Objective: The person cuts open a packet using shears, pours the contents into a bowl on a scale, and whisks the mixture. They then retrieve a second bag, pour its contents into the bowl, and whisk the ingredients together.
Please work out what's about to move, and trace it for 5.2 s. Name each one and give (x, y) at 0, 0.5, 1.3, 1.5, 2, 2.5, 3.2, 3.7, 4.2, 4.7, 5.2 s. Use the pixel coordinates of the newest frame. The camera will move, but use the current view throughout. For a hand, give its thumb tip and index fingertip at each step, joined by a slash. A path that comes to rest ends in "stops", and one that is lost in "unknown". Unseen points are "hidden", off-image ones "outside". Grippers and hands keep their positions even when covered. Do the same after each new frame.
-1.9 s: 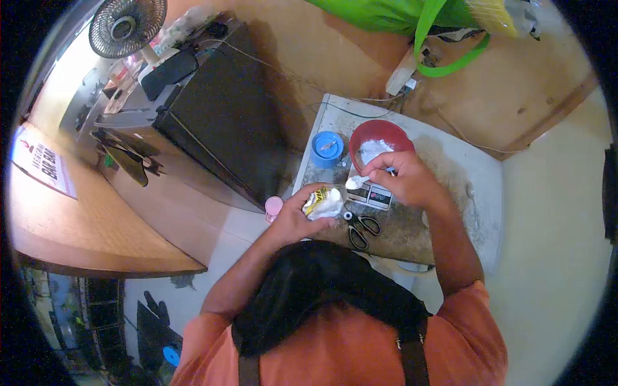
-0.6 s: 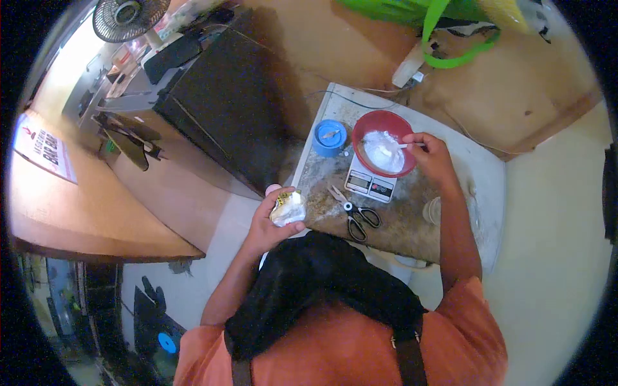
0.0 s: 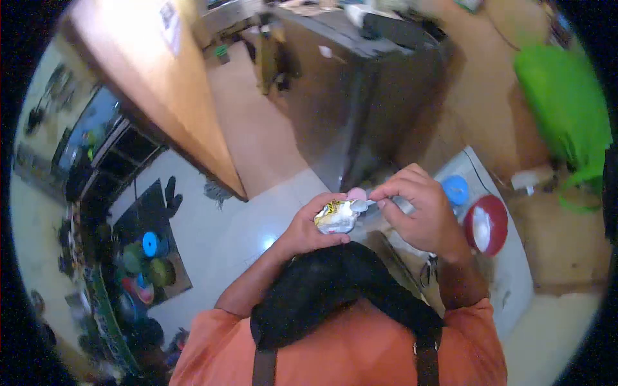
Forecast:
small silver and yellow powder packet: (336, 216) (165, 196) (94, 210) (84, 202) (71, 182) (62, 186) (58, 223) (56, 254) (67, 273) (71, 276) (65, 271)
small white plastic spoon: (370, 203) (158, 156) (89, 183) (71, 189) (66, 177) (61, 183) hidden hidden hidden hidden hidden
left hand: (348, 238)/(342, 191) (185, 201)/(161, 179) (101, 205)/(97, 207) (90, 199)/(86, 199) (76, 180)/(74, 181) (69, 185)/(67, 187) (62, 220)/(60, 227) (59, 249)/(62, 258) (95, 191)/(97, 191) (90, 205)/(93, 206) unknown
right hand: (385, 202)/(381, 194) (165, 149)/(157, 143) (90, 177)/(89, 174) (72, 183)/(71, 183) (67, 175)/(65, 177) (61, 183)/(60, 185) (57, 222)/(58, 222) (55, 257)/(56, 257) (66, 276)/(68, 276) (71, 280)/(72, 280) (68, 261)/(68, 262)

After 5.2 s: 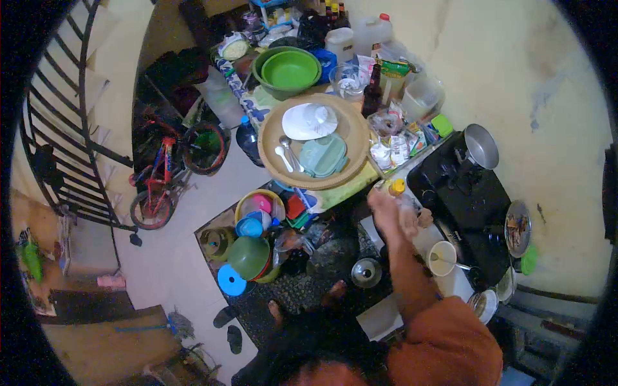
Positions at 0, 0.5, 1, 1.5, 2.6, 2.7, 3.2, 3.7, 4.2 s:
right hand: (370, 196)/(372, 195) (263, 310)/(265, 303) (201, 309)/(205, 305) (153, 265)/(156, 262) (118, 242)/(120, 242) (111, 231)/(113, 231) (96, 232)/(100, 232) (88, 238)/(91, 239) (65, 235)/(67, 234)

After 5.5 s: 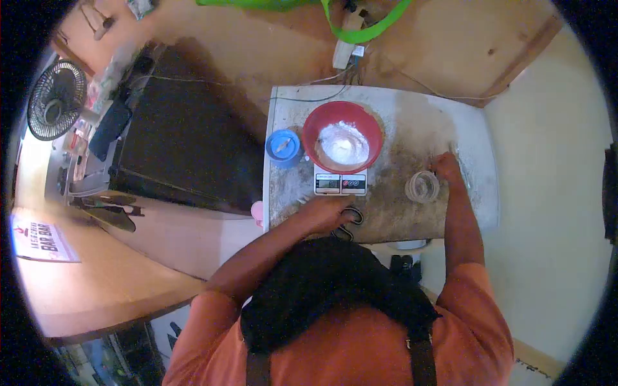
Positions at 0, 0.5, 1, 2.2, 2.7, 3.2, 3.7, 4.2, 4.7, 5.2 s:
red plastic bowl: (342, 138) (342, 138) (342, 138) (340, 137) (340, 138) (341, 138) (341, 140) (341, 138) (340, 146) (306, 182)
small metal whisk: hidden (477, 196) (457, 214) (330, 121) (355, 123) (332, 131) (337, 146) (364, 129) (369, 146) (339, 178)
left hand: (350, 216)/(351, 194) (360, 216)/(354, 184) (359, 217)/(353, 192) (313, 148)/(309, 127) (315, 152)/(309, 131) (313, 150)/(309, 131) (313, 151)/(309, 133) (319, 150)/(309, 136) (326, 168)/(313, 142) (284, 218)/(280, 187)
right hand: (430, 165)/(437, 160) (481, 183)/(488, 178) (457, 221)/(466, 199) (337, 114)/(339, 113) (355, 115)/(360, 113) (336, 128)/(339, 123) (337, 136)/(341, 136) (358, 120)/(362, 120) (362, 138)/(372, 141) (337, 172)/(341, 174)

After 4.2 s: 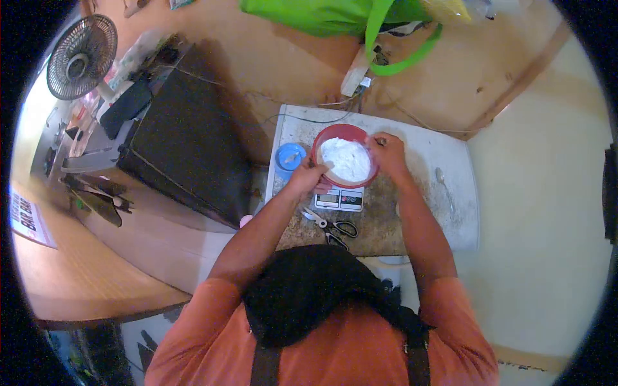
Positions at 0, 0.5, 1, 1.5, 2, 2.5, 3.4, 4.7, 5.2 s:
red plastic bowl: (345, 156) (346, 162) (315, 190) (291, 189) (267, 197) (281, 192) (283, 191) (298, 191) (300, 193)
small metal whisk: (369, 149) (375, 162) (357, 182) (322, 185) (293, 218) (320, 194) (321, 207) (333, 182) (307, 204)
left hand: (327, 164)/(318, 151) (334, 179)/(323, 156) (295, 219)/(291, 192) (277, 220)/(265, 192) (237, 208)/(255, 202) (245, 204)/(253, 193) (247, 200)/(249, 187) (259, 201)/(261, 190) (259, 202)/(260, 187)
right hand: (364, 140)/(367, 141) (371, 153)/(378, 158) (356, 176)/(358, 179) (328, 189)/(328, 188) (299, 218)/(300, 215) (319, 197)/(320, 196) (324, 203)/(326, 202) (335, 187)/(335, 185) (319, 201)/(320, 199)

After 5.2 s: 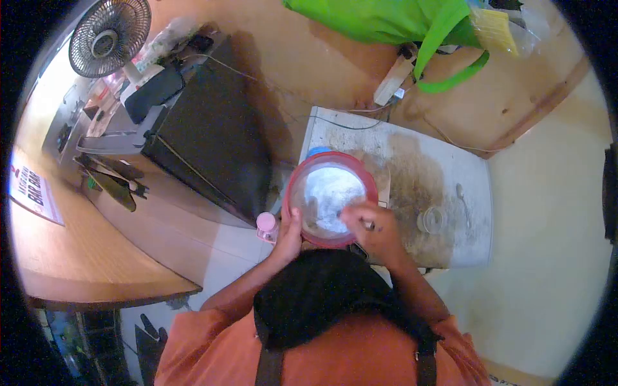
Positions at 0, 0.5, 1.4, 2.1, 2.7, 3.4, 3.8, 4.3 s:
small metal whisk: (343, 213) (343, 230) (366, 196) (362, 215) (347, 209) (326, 222) (329, 208) (341, 233)
right hand: (356, 211)/(356, 209) (350, 230)/(351, 232) (371, 198)/(369, 197) (361, 222)/(362, 219) (360, 211)/(361, 210) (339, 228)/(340, 224) (339, 214)/(341, 207) (347, 233)/(349, 227)

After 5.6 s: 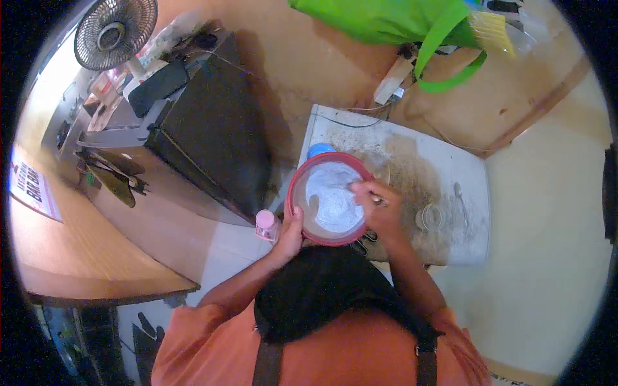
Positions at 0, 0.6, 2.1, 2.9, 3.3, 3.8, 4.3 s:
red plastic bowl: (331, 199) (326, 196) (339, 198) (341, 201) (342, 201) (335, 196) (344, 201)
small metal whisk: (351, 187) (338, 221) (338, 202) (367, 190) (375, 192) (363, 217) (352, 195)
left hand: (293, 203)/(297, 191) (292, 200)/(294, 188) (295, 198)/(306, 189) (303, 201)/(309, 189) (299, 199)/(307, 190) (300, 197)/(302, 183) (304, 199)/(310, 188)
right hand: (361, 190)/(361, 189) (346, 220)/(345, 217) (348, 204)/(348, 202) (371, 198)/(371, 196) (376, 199)/(375, 198) (367, 216)/(370, 215) (362, 199)/(364, 198)

